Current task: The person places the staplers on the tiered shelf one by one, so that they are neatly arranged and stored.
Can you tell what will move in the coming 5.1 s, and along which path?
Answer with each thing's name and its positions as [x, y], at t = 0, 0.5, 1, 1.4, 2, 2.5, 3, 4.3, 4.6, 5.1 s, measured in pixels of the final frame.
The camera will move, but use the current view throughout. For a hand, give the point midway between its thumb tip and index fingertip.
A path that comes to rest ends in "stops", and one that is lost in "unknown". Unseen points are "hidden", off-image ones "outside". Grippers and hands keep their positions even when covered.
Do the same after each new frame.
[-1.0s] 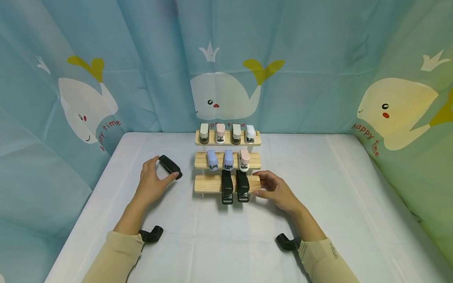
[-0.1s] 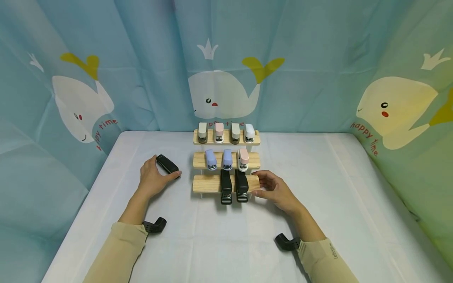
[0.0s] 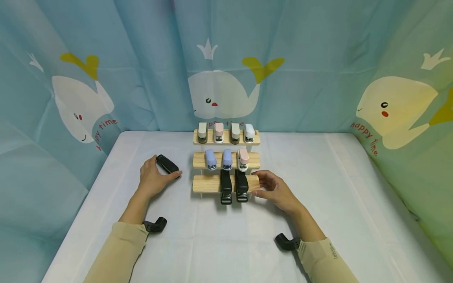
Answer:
black stapler: [168, 165] [167, 166] [166, 165] [165, 168] [168, 170] [172, 174] [177, 176] [203, 188] [207, 190] [209, 188]
left hand: [175, 164] [175, 164] [175, 165] [174, 166] [176, 166] [182, 171] [188, 175] [215, 188] [218, 189] [220, 187]

